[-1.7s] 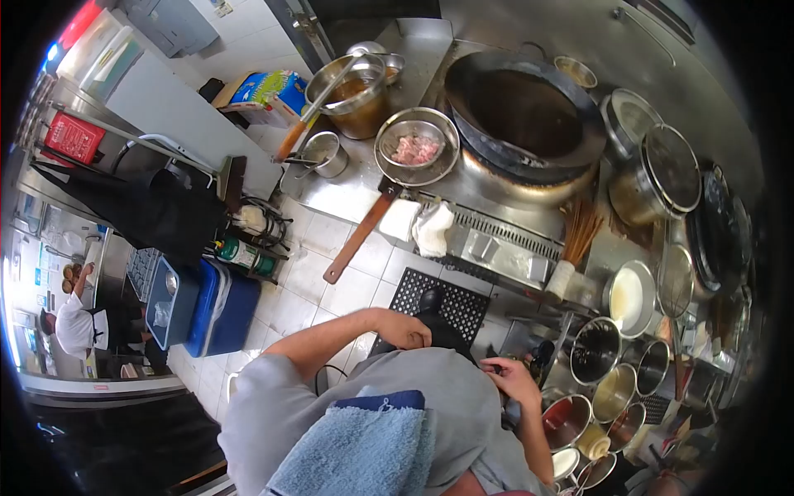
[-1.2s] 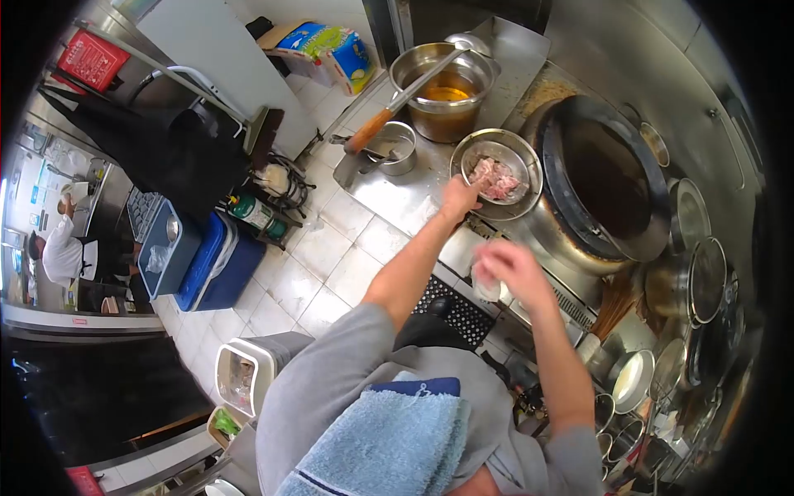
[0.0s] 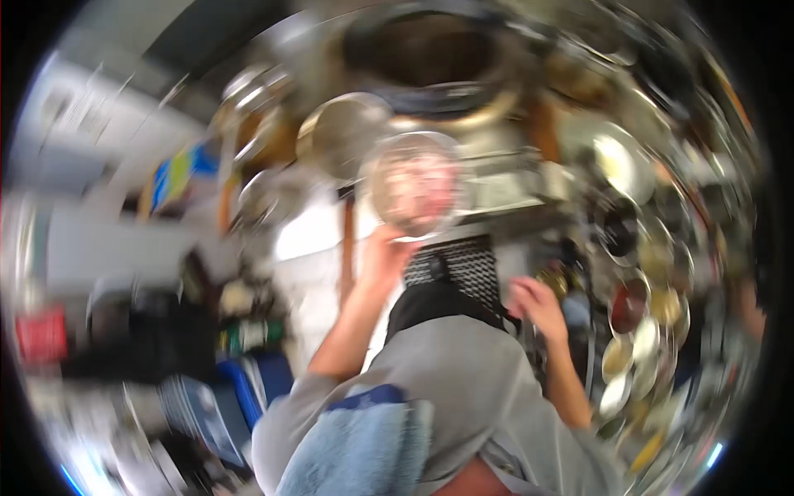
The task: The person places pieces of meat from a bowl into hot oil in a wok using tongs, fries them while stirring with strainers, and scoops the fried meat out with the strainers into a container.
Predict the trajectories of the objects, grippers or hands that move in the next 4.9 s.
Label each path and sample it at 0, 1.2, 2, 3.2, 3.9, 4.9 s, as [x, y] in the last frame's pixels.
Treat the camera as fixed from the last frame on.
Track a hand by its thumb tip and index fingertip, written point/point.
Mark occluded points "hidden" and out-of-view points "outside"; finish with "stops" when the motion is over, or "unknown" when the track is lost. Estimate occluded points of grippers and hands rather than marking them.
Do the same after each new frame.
steel mixing bowl: [416, 185] [191, 360] [248, 304] [415, 118] [366, 126] [402, 86]
metal tongs: hidden [237, 230] [352, 259] [488, 56] [438, 16] outside
piece of meat: hidden hidden hidden [430, 84] [422, 47] hidden
left hand: [396, 233]/[401, 224] [225, 386]/[217, 360] [258, 335]/[257, 306] [412, 171]/[411, 158] [371, 176]/[368, 165] [405, 134]/[396, 123]
right hand: [515, 287]/[509, 284] [242, 220]/[237, 229] [370, 263]/[363, 254] [538, 54]/[538, 50] [454, 21]/[461, 18] outside

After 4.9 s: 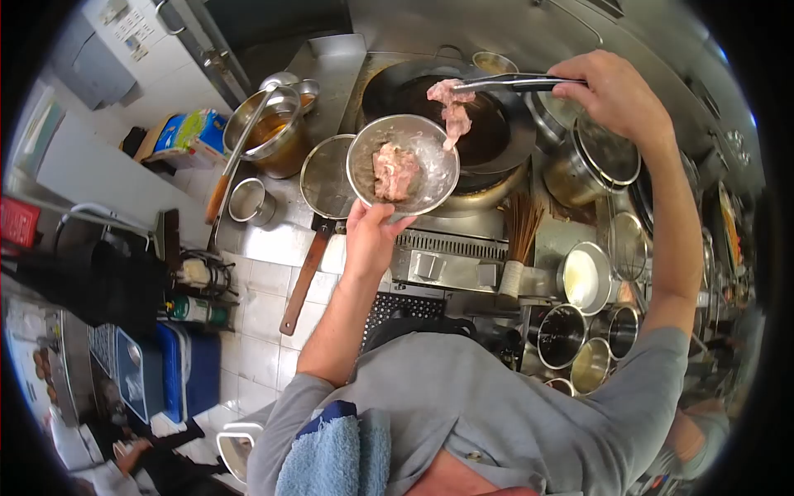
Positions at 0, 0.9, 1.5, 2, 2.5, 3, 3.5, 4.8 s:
steel mixing bowl: [402, 166] [363, 157] [369, 144] [319, 174] [320, 175] [373, 170] [360, 168] [363, 179]
metal tongs: [515, 83] [408, 152] [443, 72] [431, 106] [418, 55] [421, 128] [463, 72] [469, 90]
piece of meat: hidden [373, 166] [383, 83] [408, 118] [383, 108] hidden hidden hidden
piece of meat: hidden hidden hidden hidden hidden [360, 149] [405, 85] hidden
left hand: [390, 205]/[386, 192] [348, 197]/[342, 195] [352, 177]/[351, 169] [307, 209]/[305, 200] [308, 213]/[305, 210] [352, 211]/[354, 200] [347, 202]/[341, 196] [342, 213]/[341, 202]
right hand: [562, 89]/[561, 79] [448, 160]/[460, 150] [486, 90]/[486, 78] [453, 113]/[460, 109] [459, 72]/[469, 70] [474, 138]/[480, 128] [507, 87]/[510, 81] [505, 103]/[508, 97]

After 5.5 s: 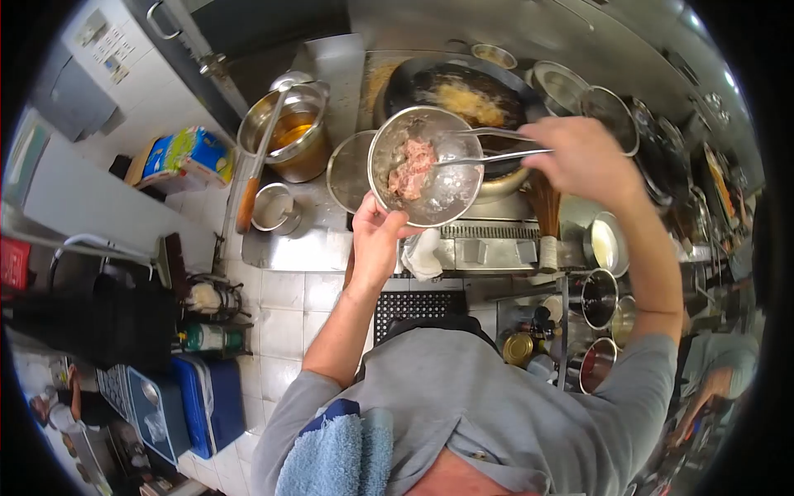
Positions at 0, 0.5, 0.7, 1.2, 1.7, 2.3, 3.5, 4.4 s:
steel mixing bowl: [426, 166] [440, 147] [430, 145] [410, 161] [445, 160] [425, 148] [444, 154] [450, 155]
metal tongs: [490, 146] [525, 84] [527, 68] [543, 80] [518, 146] [486, 112] [484, 130] [513, 50]
piece of meat: [421, 154] [467, 95] [480, 77] hidden hidden hidden hidden hidden
piece of meat: hidden hidden hidden hidden [463, 159] [432, 121] hidden hidden
piece of meat: hidden hidden hidden hidden hidden [411, 156] [436, 140] [484, 75]
left hand: [402, 212]/[402, 203] [426, 184]/[422, 173] [417, 184]/[413, 170] [398, 203]/[395, 189] [424, 203]/[420, 199] [415, 184]/[412, 169] [432, 198]/[427, 193] [428, 200]/[429, 185]
right hand: [532, 157]/[531, 132] [572, 93]/[574, 88] [564, 79]/[562, 75] [542, 62]/[551, 67] [559, 158]/[561, 148] [530, 110]/[529, 103] [524, 135]/[521, 122] [529, 57]/[539, 60]

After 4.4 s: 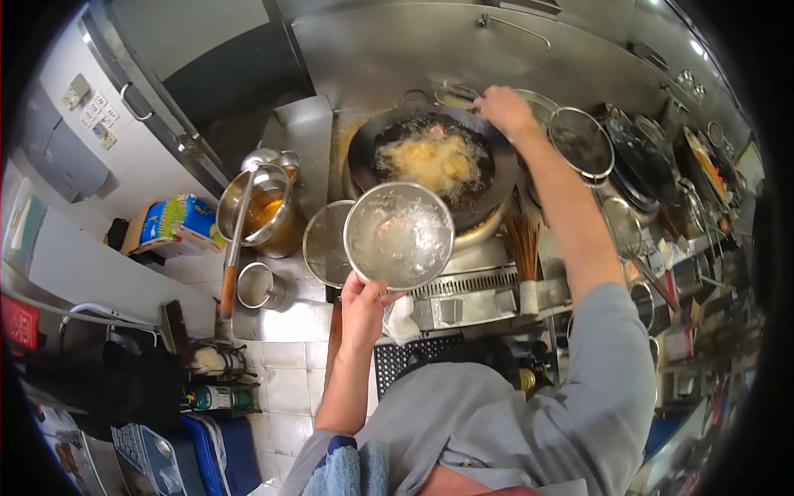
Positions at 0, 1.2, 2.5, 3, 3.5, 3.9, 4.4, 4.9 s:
steel mixing bowl: [398, 236] [161, 392] outside outside stops
metal tongs: [462, 98] [275, 296] hidden hidden hidden hidden hidden hidden
left hand: [382, 282]/[381, 267] [191, 438]/[171, 422] outside outside outside/[521, 492] [526, 492]/[533, 482] [524, 494]/[523, 491] outside/[510, 492]
right hand: [478, 102]/[490, 102] [275, 297]/[265, 313] outside outside stops

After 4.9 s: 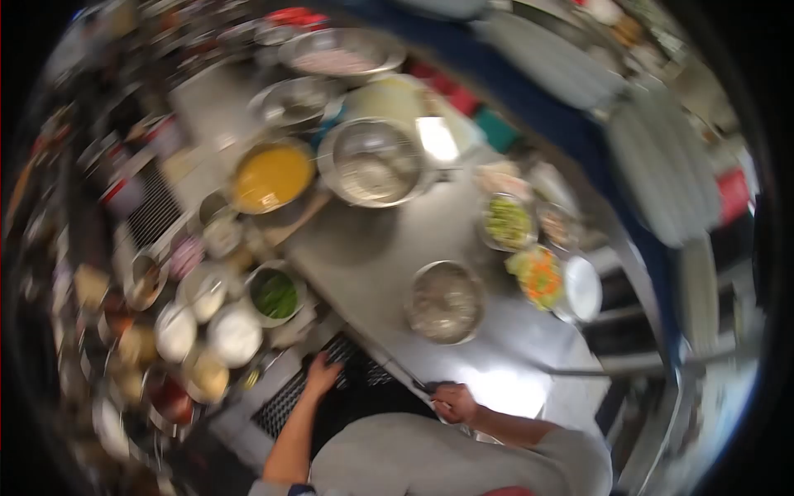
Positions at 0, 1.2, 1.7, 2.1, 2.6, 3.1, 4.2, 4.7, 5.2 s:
left hand: [340, 365]/[327, 354] outside outside outside outside outside unknown
right hand: [436, 402]/[436, 402] [107, 466]/[113, 465] [97, 477]/[102, 481] [93, 474]/[103, 482] [139, 488]/outside [160, 495]/outside unknown

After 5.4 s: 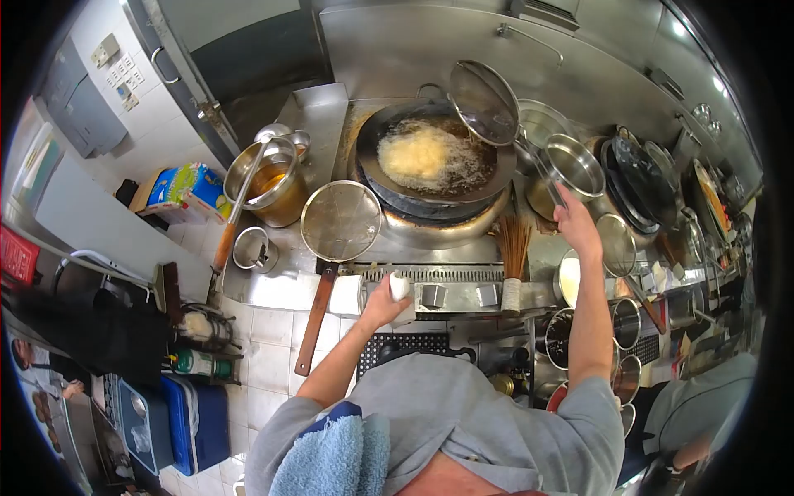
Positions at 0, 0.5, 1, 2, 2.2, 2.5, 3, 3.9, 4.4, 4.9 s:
wooden-handled mesh strainer: [341, 221] [341, 221] [341, 221] [354, 233] [350, 234] [341, 228] [278, 153] [374, 120] [407, 153] [382, 122]
metal-handled mesh strainer: [483, 103] [514, 115] [560, 138] [584, 155] stops
left hand: [409, 299]/[393, 275] [404, 297]/[384, 268] [402, 305]/[383, 269] [349, 348]/[340, 338] [333, 349]/[330, 354] [315, 343]/[307, 351] [282, 335]/[279, 319] [343, 215]/[337, 207] [366, 209]/[373, 214] [363, 216]/[359, 210]
right hand: [559, 211]/[558, 185] [556, 219]/[554, 200] [585, 226]/[577, 219] [494, 483]/[488, 479] [483, 469]/[479, 466] [467, 447]/[463, 447] [438, 447]/[436, 452] [458, 462]/[452, 464] [466, 432]/[464, 430] [452, 444]/[446, 447]

